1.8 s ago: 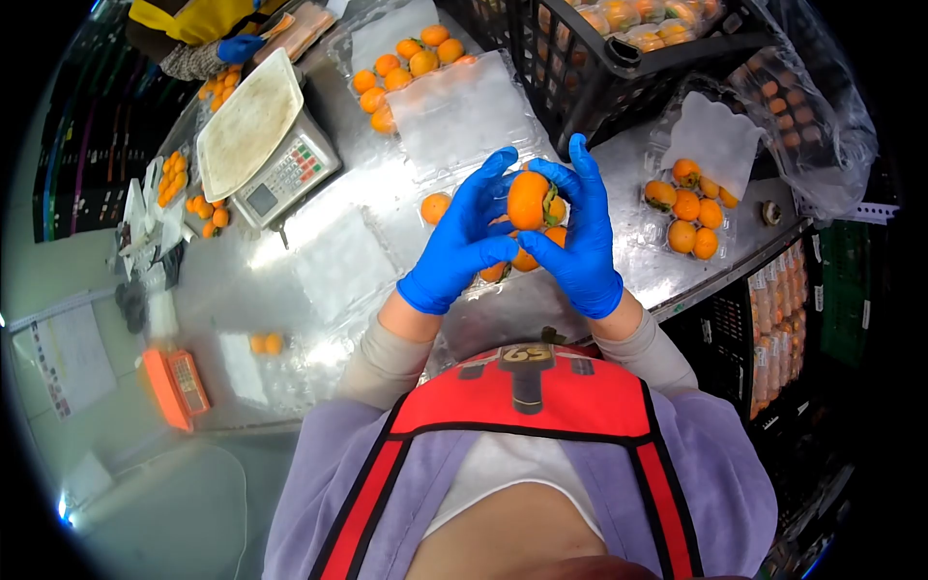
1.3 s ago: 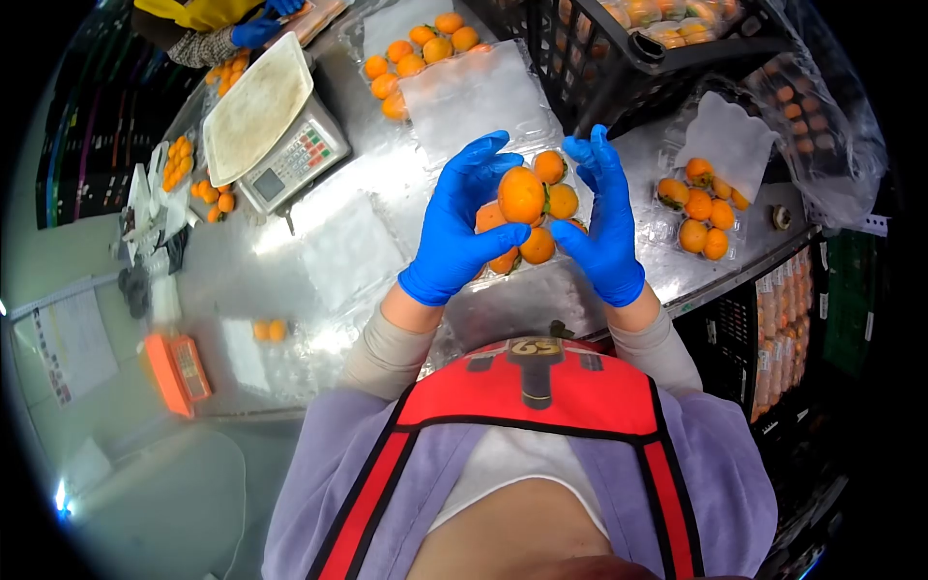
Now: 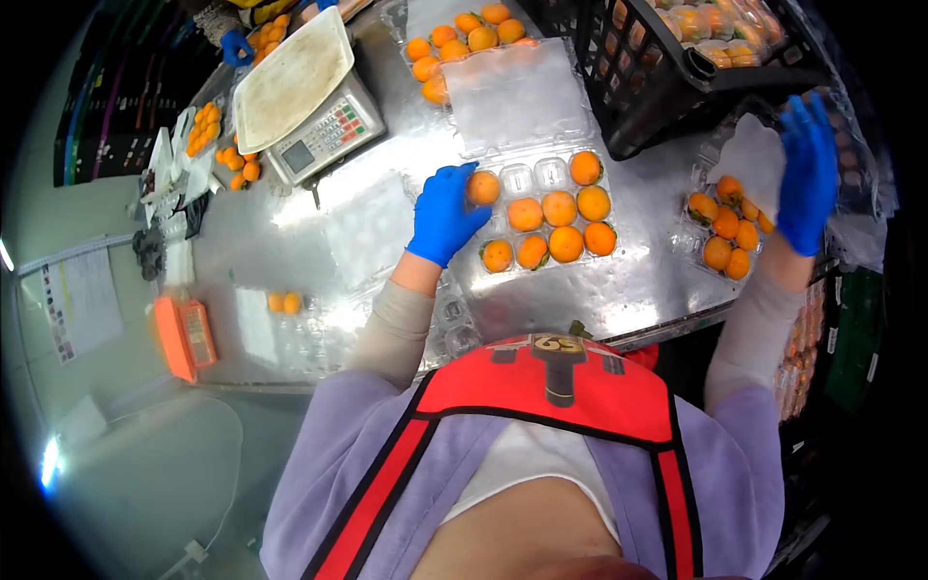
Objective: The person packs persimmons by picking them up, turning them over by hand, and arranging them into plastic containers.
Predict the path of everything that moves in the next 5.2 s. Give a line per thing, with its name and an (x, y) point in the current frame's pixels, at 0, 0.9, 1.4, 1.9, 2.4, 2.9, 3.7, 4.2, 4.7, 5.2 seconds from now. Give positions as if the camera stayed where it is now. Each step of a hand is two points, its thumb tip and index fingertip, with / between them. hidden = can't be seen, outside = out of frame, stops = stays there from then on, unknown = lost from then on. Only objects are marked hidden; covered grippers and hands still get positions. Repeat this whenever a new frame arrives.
orange persimmon: (483, 187) (553, 190) (558, 188) (552, 200) (549, 193) (560, 193) (553, 168) stops
orange persimmon: (525, 215) (525, 215) (525, 215) (525, 215) (525, 215) (525, 215) (525, 215) (529, 213) (550, 193) (568, 188)
left hand: (487, 207)/(477, 165) (556, 234)/(543, 155) (547, 218)/(548, 157) (543, 205)/(543, 145) (557, 237)/(525, 132) (549, 229)/(537, 134) (558, 186)/(556, 141) (526, 232)/(528, 194) (544, 230)/(545, 165) (550, 230)/(535, 139)
right hand: (816, 128)/(810, 100) (561, 213)/(571, 148) (554, 217)/(587, 145) (555, 225)/(585, 163) (578, 218)/(600, 141) (557, 223)/(603, 147) (625, 222)/(636, 181) (619, 219)/(628, 182) (585, 223)/(578, 171) (561, 214)/(596, 141)

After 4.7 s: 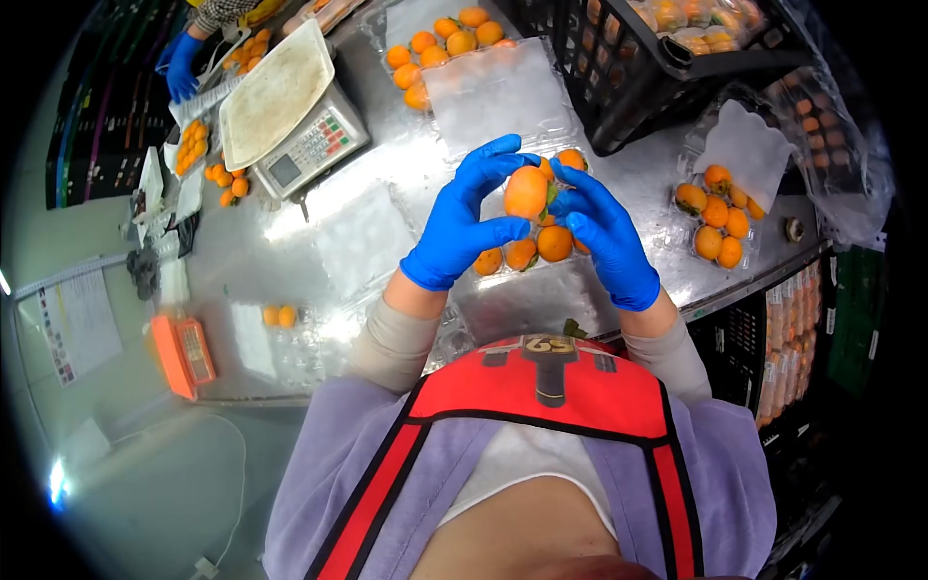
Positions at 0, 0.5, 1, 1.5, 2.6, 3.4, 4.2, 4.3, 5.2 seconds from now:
orange persimmon: (526, 193) (540, 186) (542, 195) (544, 192) (525, 191) (536, 198) (403, 287) (417, 291) (411, 269)
left hand: (528, 230)/(525, 165) (533, 230)/(515, 140) (522, 191)/(520, 153) (523, 195)/(525, 160) (533, 231)/(501, 129) (543, 235)/(514, 132) (421, 294)/(393, 242) (431, 299)/(409, 249) (430, 279)/(403, 236)
right hand: (569, 221)/(560, 169) (544, 214)/(575, 138) (539, 219)/(568, 157) (544, 220)/(580, 143) (572, 219)/(593, 132) (544, 227)/(579, 161) (582, 214)/(613, 156) (579, 218)/(610, 161) (586, 215)/(609, 162)

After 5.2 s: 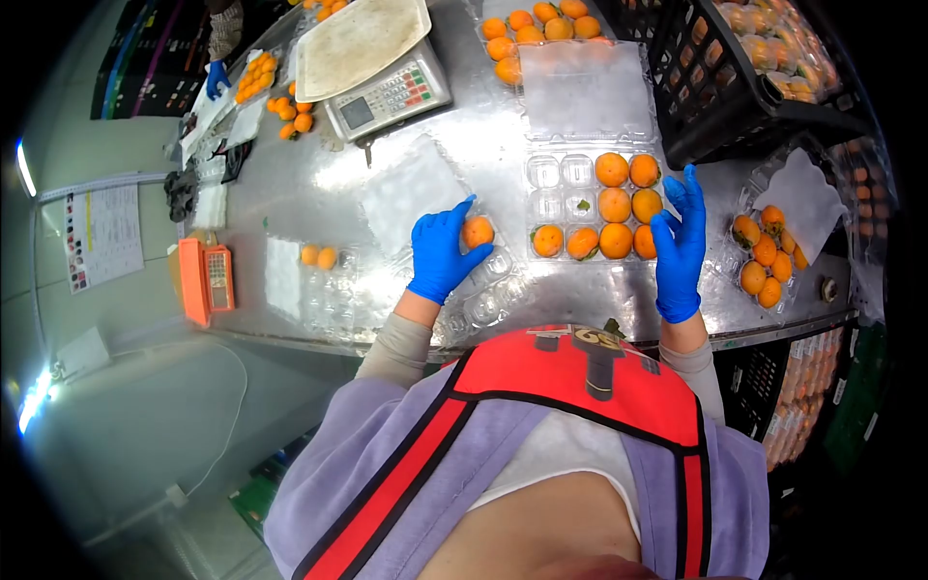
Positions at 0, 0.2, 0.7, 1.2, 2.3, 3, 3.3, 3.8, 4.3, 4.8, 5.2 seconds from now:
orange persimmon: (477, 232) (474, 231) (452, 250) (438, 229) (458, 244) (458, 244) (458, 244) (458, 244) (313, 207) (282, 206) (275, 205)
clear clamshell container with paper liner: (439, 241) (439, 240) (445, 240) (438, 220) (443, 242) (434, 246) (444, 244) (454, 240) (330, 217) (280, 221) (282, 216)
left hand: (487, 248)/(471, 199) (482, 249)/(462, 200) (455, 270)/(448, 223) (450, 241)/(428, 194) (449, 207)/(432, 177) (427, 220)/(397, 181) (383, 225)/(347, 200) (379, 222)/(366, 213) (275, 270)/(275, 272) (242, 278)/(242, 280) (261, 262)/(264, 265)
right hand: (658, 218)/(687, 175) (658, 218)/(686, 173) (658, 218)/(687, 175) (685, 220)/(708, 186) (678, 224)/(691, 191) (676, 213)/(687, 180) (677, 209)/(685, 174) (668, 208)/(671, 172) (656, 209)/(657, 174) stops

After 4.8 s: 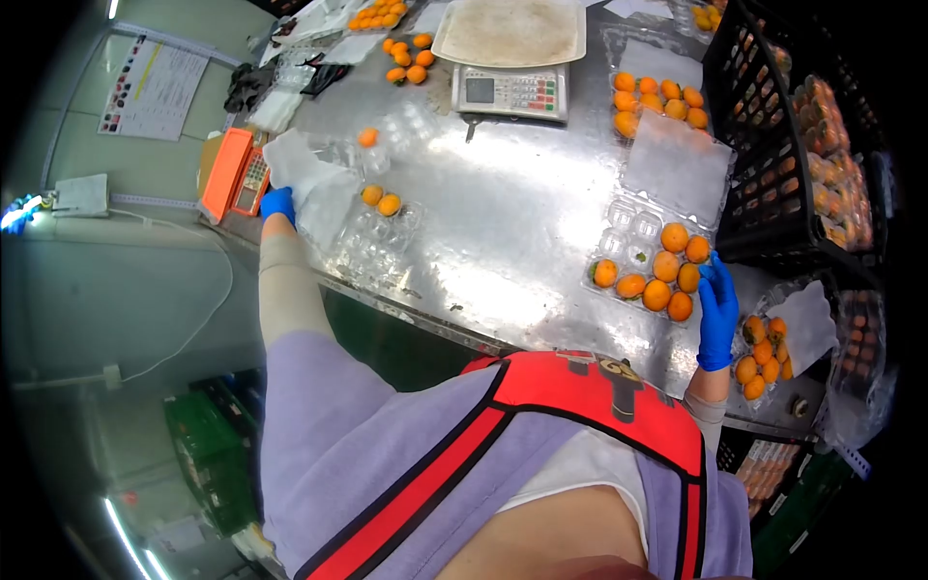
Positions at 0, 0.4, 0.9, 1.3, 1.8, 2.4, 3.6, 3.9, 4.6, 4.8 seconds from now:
clear clamshell container with paper liner: (348, 152) (348, 150) (360, 134) stops
partly filled clear persimmon container: (664, 212) (664, 212) (664, 212) (664, 212) (664, 212) (663, 217) (593, 252) stops
full clear container of persimmons: (657, 96) (657, 96) (657, 96) (657, 96) (657, 96) (657, 96) (659, 114) (650, 126) (671, 137) (673, 123)
left hand: (288, 188)/(285, 190) (310, 183)/(310, 187) (321, 170)/(318, 180) (371, 173)/(361, 175) (376, 164)/(359, 160) (615, 206)/(608, 171) (611, 84)/(612, 98) (605, 93)/(608, 102) (625, 100)/(624, 100) (618, 87)/(621, 87)
right hand: (701, 283)/(711, 258) (701, 281)/(710, 256) (698, 280)/(706, 256) (694, 274)/(702, 252) (694, 280)/(703, 257) (708, 280)/(713, 267) (699, 156)/(700, 152) (694, 165)/(694, 157) (715, 178)/(713, 176) (727, 172)/(725, 164)

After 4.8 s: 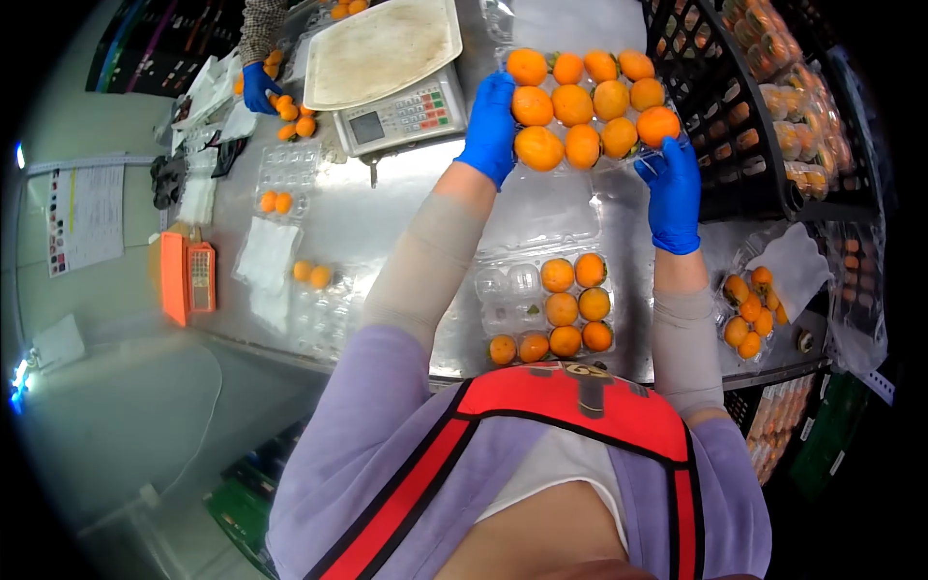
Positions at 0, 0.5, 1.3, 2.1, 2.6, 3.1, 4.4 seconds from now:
partly filled clear persimmon container: (541, 254) (541, 254) (541, 254) (537, 249) (566, 200) (572, 183) (572, 183)
full clear container of persimmons: (586, 96) (409, 82) (371, 48) (375, 35) stops
left hand: (506, 77)/(513, 72) (345, 106)/(366, 91) (314, 79)/(299, 86) (462, 281)/(461, 259) (500, 236)/(484, 205) (445, 151)/(402, 127) (501, 216)/(493, 188)
right hand: (665, 139)/(661, 126) (495, 46)/(486, 43) (531, 131)/(515, 111) (624, 298)/(619, 280) (642, 256)/(638, 239) (660, 254)/(662, 236) (652, 262)/(659, 240)

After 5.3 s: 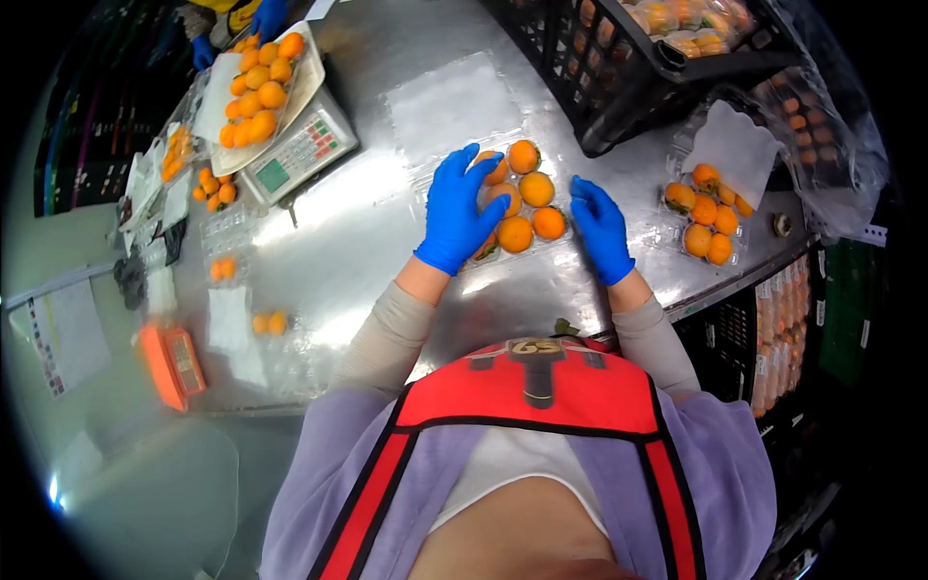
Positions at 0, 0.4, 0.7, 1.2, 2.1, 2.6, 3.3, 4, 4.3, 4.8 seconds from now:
orange persimmon: (548, 222) (548, 222) (548, 222) (551, 222) (545, 215) (541, 205) (242, 178) (234, 111) (252, 103) (261, 112)
left hand: (503, 203)/(497, 162) (525, 233)/(530, 192) (543, 242)/(558, 204) (550, 237)/(561, 201) (552, 236)/(551, 180) (524, 220)/(517, 175) (239, 170)/(231, 162) (244, 105)/(221, 98) (276, 101)/(241, 81) (273, 111)/(242, 96)
right hand: (573, 207)/(575, 184) (610, 226)/(618, 198) (740, 203)/(756, 194) (773, 173)/(779, 169) (569, 218)/(549, 186) (563, 204)/(539, 189) (530, 226)/(522, 192) (525, 232)/(512, 210) (528, 235)/(515, 213) (514, 239)/(500, 216)

